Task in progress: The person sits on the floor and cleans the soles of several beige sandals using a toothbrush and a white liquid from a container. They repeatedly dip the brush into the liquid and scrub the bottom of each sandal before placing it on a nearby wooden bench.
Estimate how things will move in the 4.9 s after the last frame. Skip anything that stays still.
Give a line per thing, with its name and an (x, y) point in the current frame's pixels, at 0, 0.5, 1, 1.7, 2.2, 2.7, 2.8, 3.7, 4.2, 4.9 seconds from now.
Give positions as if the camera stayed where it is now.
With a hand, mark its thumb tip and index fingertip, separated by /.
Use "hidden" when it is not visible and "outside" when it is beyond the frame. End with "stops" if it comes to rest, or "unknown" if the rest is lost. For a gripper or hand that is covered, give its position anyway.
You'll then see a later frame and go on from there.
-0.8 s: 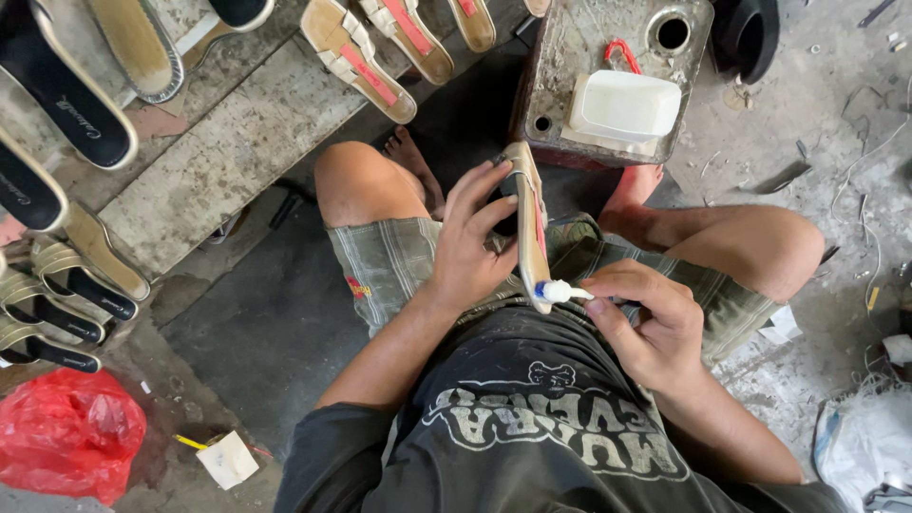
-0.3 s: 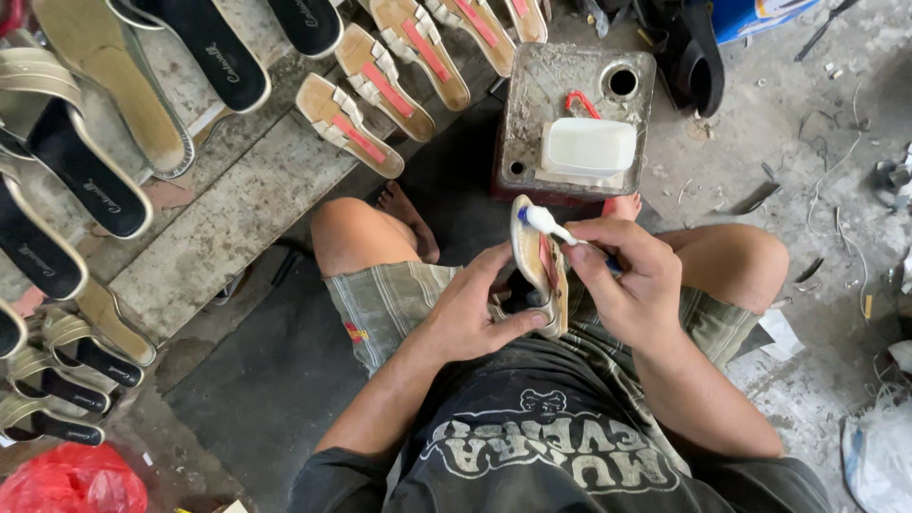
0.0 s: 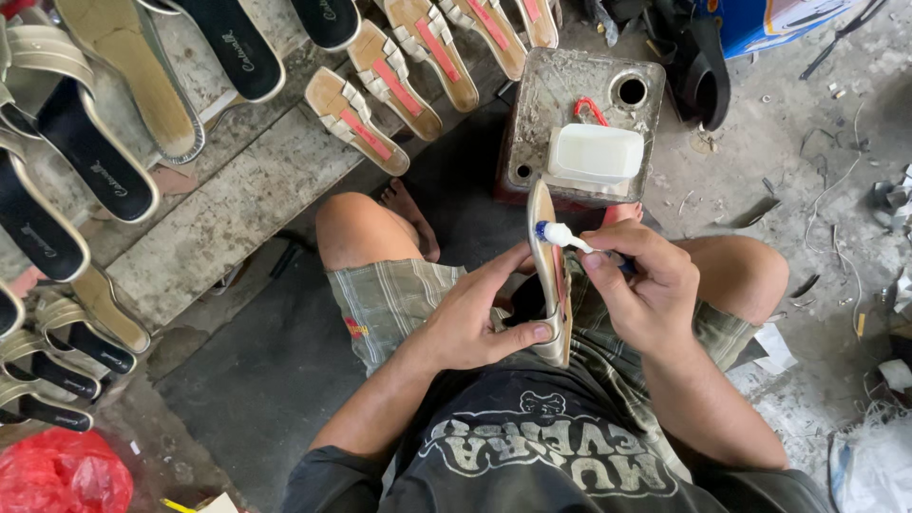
beige sandal with pink strip: (550, 271) (544, 279) (534, 264) (527, 275) (499, 241) (493, 236) (503, 234) (511, 234) (514, 237) (526, 253)
white and blue toothbrush: (587, 248) (588, 254) (584, 288) (575, 215) (621, 160) (622, 216) (581, 254) (555, 301) (552, 312) (567, 244)
left hand: (544, 335)/(535, 235) (533, 340)/(525, 231) (520, 324)/(514, 212) (492, 302)/(514, 220) (462, 234)/(501, 221) (470, 246)/(486, 213) (483, 253)/(492, 214) (488, 255)/(498, 213) (483, 250)/(500, 215) (489, 252)/(525, 226)
right hand: (592, 253)/(593, 240) (591, 259)/(598, 248) (588, 290)/(591, 280) (588, 223)/(586, 208) (625, 166)/(621, 159) (638, 223)/(634, 212) (600, 263)/(590, 244) (567, 298)/(565, 288) (569, 310)/(561, 298) (577, 252)/(580, 241)

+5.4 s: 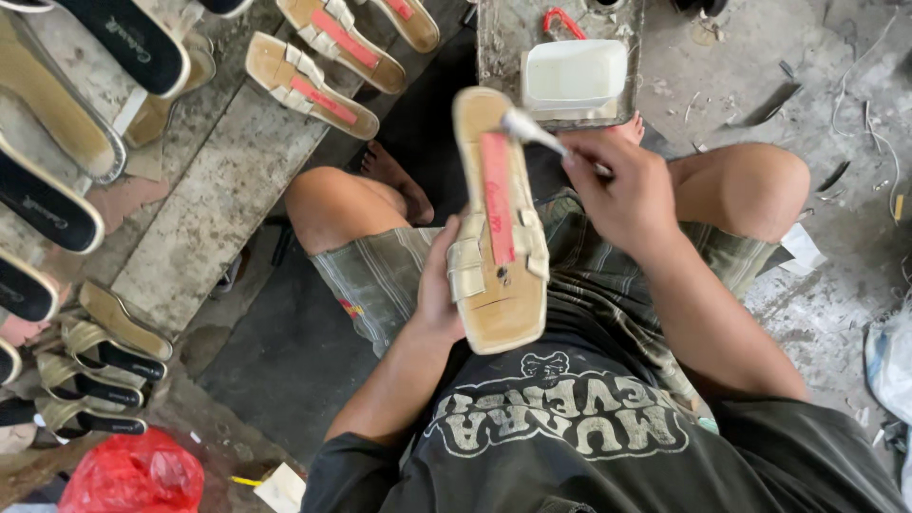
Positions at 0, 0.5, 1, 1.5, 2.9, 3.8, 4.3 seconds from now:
beige sandal with pink strip: (496, 221) (506, 256) (418, 189) (270, 205) (241, 183) stops
white and blue toothbrush: (559, 147) (563, 183) (513, 144) (476, 201) (585, 120) (579, 197) (586, 167)
sandal with plain tan insole: (125, 321) (125, 321) (125, 321) (125, 321) (125, 321) (166, 322) hidden
left hand: (453, 218)/(497, 196) (526, 261)/(432, 221) (442, 266)/(350, 171) (319, 191)/(222, 195) (252, 310)/(225, 328) (174, 301)/(170, 307) (221, 243)/(207, 259)
right hand: (575, 163)/(576, 144) (571, 167)/(533, 166) (495, 159)/(475, 139) (457, 212)/(460, 212) (571, 145)/(564, 147) (569, 214)/(567, 203) (574, 186)/(572, 178)

